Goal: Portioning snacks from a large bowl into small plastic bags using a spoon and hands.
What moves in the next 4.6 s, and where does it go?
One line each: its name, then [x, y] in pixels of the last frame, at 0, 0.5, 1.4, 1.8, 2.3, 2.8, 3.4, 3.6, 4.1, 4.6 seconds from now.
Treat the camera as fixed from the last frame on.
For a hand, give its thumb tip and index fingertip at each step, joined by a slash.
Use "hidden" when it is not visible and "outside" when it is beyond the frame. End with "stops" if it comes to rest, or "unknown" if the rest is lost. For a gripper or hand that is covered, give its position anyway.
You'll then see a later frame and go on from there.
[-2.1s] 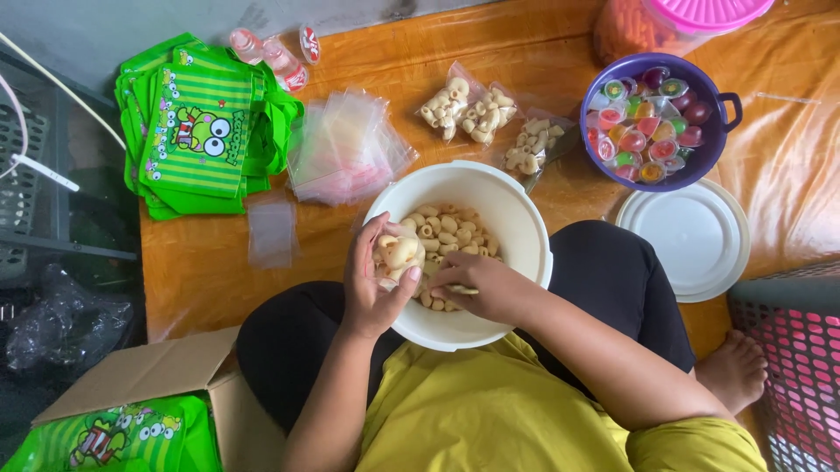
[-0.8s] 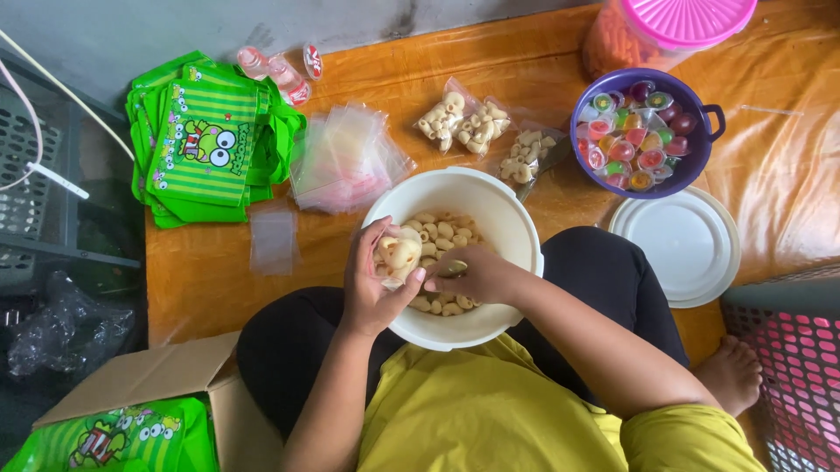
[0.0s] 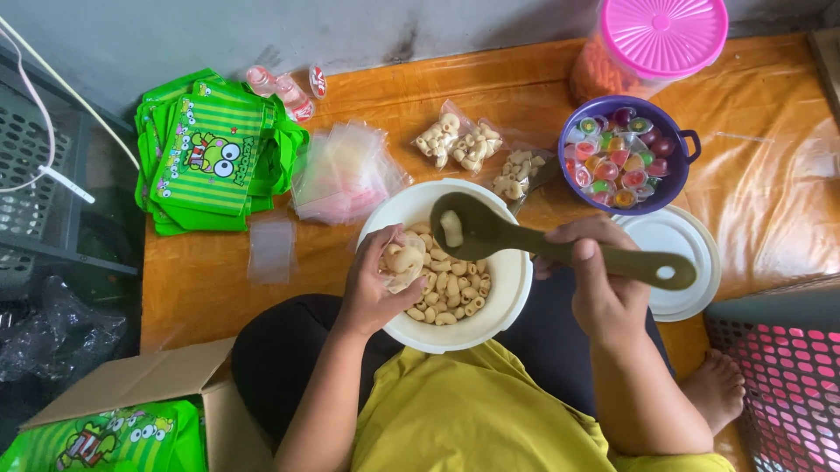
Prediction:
olive green plastic spoon: [545, 244] [498, 240] [432, 299] stops
small clear zip bag of snacks: [403, 260] [406, 259] [433, 249] [434, 254] [434, 255] [427, 270] [426, 256] [425, 255] [427, 255] [434, 257]
left hand: [425, 282]/[400, 231] [411, 289]/[386, 218] [459, 294]/[423, 226] [466, 297]/[431, 240] [449, 263]/[433, 222] [436, 260]/[432, 243] [427, 246]/[421, 234] [420, 242]/[418, 228] [424, 245]/[423, 233] [438, 253]/[437, 244]
right hand: [588, 240]/[549, 236] [501, 254]/[497, 249] [443, 252]/[445, 228] [446, 251]/[444, 230] [449, 246]/[453, 216] [446, 253]/[452, 252] [451, 243]/[456, 235] [451, 241]/[454, 234] [446, 249]/[451, 238] [448, 246]/[449, 243]

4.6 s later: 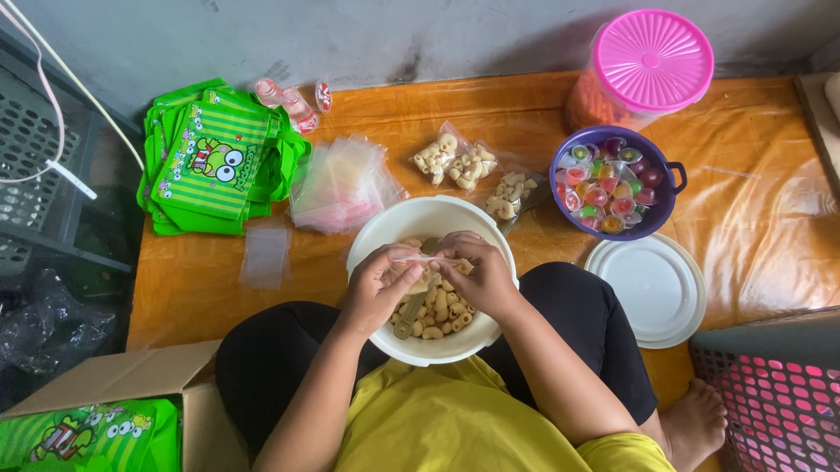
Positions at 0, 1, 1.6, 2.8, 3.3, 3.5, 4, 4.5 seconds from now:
small clear zip bag of snacks: [420, 274] [415, 270] [419, 298] [518, 129] stops
small clear zip bag: hidden hidden hidden [338, 203] [307, 199] [292, 197] [412, 279] [444, 250]
left hand: [423, 269]/[422, 261] [422, 267]/[422, 268] [392, 271]/[400, 263] [384, 223]/[380, 205] [276, 173]/[317, 142] [247, 177]/[274, 137] [401, 277]/[407, 243] [422, 258]/[413, 237]
right hand: [433, 264]/[434, 261] [428, 270]/[431, 266] [432, 278]/[447, 281] [484, 211]/[488, 187] [486, 195]/[488, 174] [488, 175]/[475, 170] [465, 236]/[458, 181] [468, 215]/[468, 216]

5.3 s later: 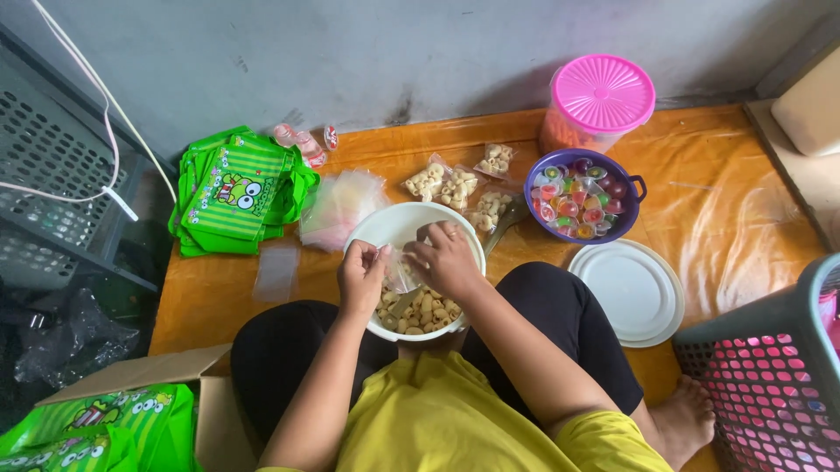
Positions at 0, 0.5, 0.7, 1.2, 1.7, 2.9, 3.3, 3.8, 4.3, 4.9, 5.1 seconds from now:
olive green plastic spoon: [402, 303] [402, 303] [402, 303] [402, 303] [402, 303] [402, 303] [402, 303] [402, 303] [402, 303] [409, 284] [415, 283]
small clear zip bag: [400, 269] [396, 257] [412, 242] [400, 235] [399, 243] [392, 248] [395, 251] [387, 249] [391, 270] [349, 246] [346, 244]
left hand: [389, 248]/[379, 258] [377, 251]/[378, 260] [369, 241]/[356, 228] [375, 255]/[352, 228] [373, 259]/[350, 251] [357, 256]/[350, 253] [355, 259]/[346, 256] [334, 253]/[340, 265] [408, 329]/[397, 243] [376, 261]/[338, 204] [374, 261]/[341, 206]
right hand: [406, 254]/[409, 248] [415, 242]/[411, 260] [428, 234]/[413, 236] [436, 228]/[446, 201] [420, 238]/[426, 241] [418, 242]/[419, 246] [422, 238]/[421, 245] [412, 268]/[409, 259] [407, 285]/[403, 287] [406, 309]/[376, 301] [406, 287]/[394, 282]

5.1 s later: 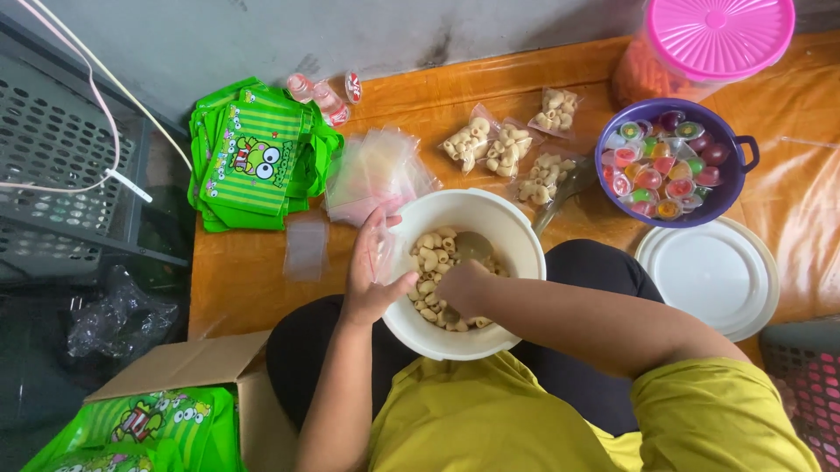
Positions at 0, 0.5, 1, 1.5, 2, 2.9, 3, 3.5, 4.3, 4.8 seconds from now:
olive green plastic spoon: [462, 273] [466, 262] [485, 280] [544, 264] [548, 261] [527, 256] [493, 272] [476, 298] [523, 270] [468, 312]
small clear zip bag: [388, 253] [413, 268] [414, 269] [419, 274] [423, 274] [415, 271] [411, 273] [406, 270] [412, 268] [405, 272]
left hand: [423, 275]/[380, 204] [448, 300]/[410, 227] [451, 292]/[413, 231] [456, 297]/[421, 239] [455, 297]/[419, 237] [441, 280]/[422, 248] [432, 272]/[424, 258] [438, 286]/[406, 238] [438, 288]/[408, 228] [433, 284]/[403, 231]
right hand: [452, 279]/[439, 272] [463, 261]/[472, 260] [459, 287]/[487, 287] [581, 244]/[565, 250] [598, 219]/[572, 241] [540, 276]/[541, 266] [498, 278]/[496, 268] [473, 296]/[478, 286] [561, 311]/[558, 289] [462, 319]/[461, 312]

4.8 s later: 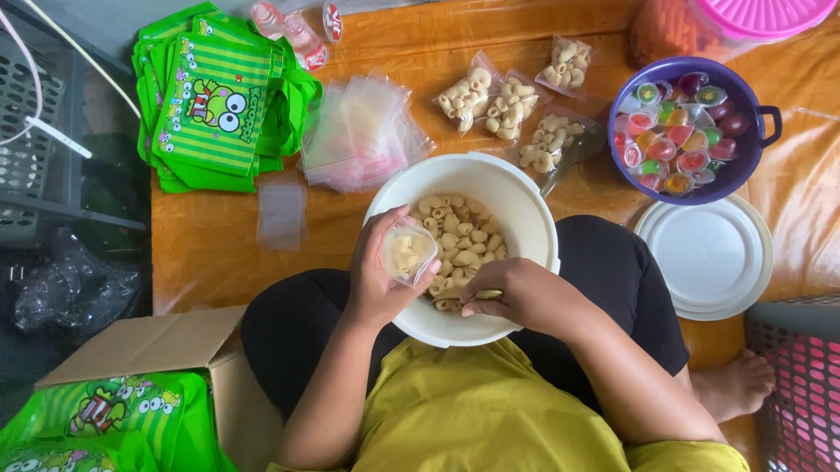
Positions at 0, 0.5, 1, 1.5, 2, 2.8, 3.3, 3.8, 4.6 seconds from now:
olive green plastic spoon: [475, 296] [523, 277] [536, 275] [472, 286] [499, 281] [533, 277] [474, 299] [477, 289] [533, 288]
right hand: [470, 306]/[468, 297] [573, 226]/[555, 243] [566, 321]/[573, 299] [466, 292]/[461, 285] [510, 272]/[509, 263] [555, 311]/[563, 296] [475, 308]/[471, 301] [471, 296]/[472, 285] [563, 336]/[566, 316]

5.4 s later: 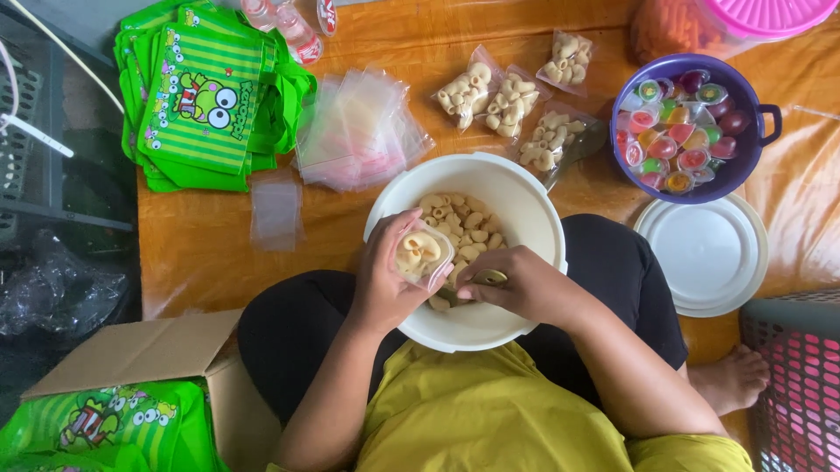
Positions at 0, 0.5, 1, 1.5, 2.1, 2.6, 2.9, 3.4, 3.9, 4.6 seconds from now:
olive green plastic spoon: [472, 286] [529, 282] [545, 282] [499, 289] [492, 275] [586, 267] [539, 298] [489, 274] [485, 283] [506, 276]
left hand: [450, 273]/[424, 211] [437, 268]/[417, 211] [447, 276]/[423, 223] [444, 277]/[422, 211] [445, 274]/[422, 215] [440, 269]/[420, 214] [443, 269]/[423, 213] [445, 272]/[421, 212] [445, 274]/[424, 213] [446, 261]/[434, 233]
right hand: [463, 296]/[462, 285] [584, 231]/[564, 244] [587, 342]/[587, 314] [503, 307]/[506, 307] [498, 257]/[499, 259] [664, 246]/[640, 261] [551, 352]/[558, 317] [490, 293]/[486, 284] [490, 300]/[484, 288] [539, 235]/[529, 249]

